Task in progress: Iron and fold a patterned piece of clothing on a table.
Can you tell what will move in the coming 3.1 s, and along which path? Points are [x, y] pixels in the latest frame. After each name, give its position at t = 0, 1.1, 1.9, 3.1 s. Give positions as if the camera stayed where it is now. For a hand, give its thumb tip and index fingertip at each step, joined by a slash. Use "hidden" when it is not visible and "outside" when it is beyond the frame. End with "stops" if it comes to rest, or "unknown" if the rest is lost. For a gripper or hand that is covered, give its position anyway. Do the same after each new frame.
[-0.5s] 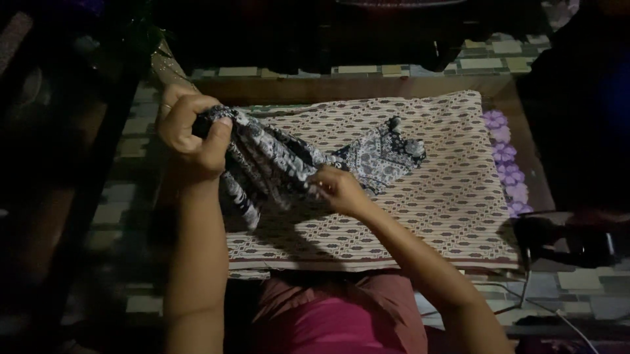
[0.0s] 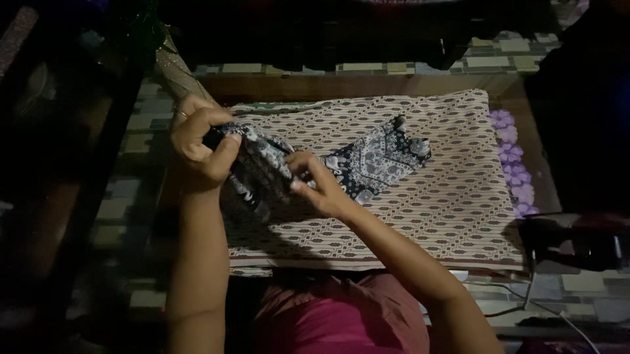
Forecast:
black and white patterned garment: [320, 167] [307, 172] [304, 174] [338, 126]
left hand: [235, 136]/[229, 120] [216, 142]/[205, 130] [209, 147]/[199, 136] [225, 118]/[212, 109]
right hand: [290, 187]/[288, 170] [318, 195]/[318, 174] [305, 198]/[300, 175] [464, 118]/[465, 114]

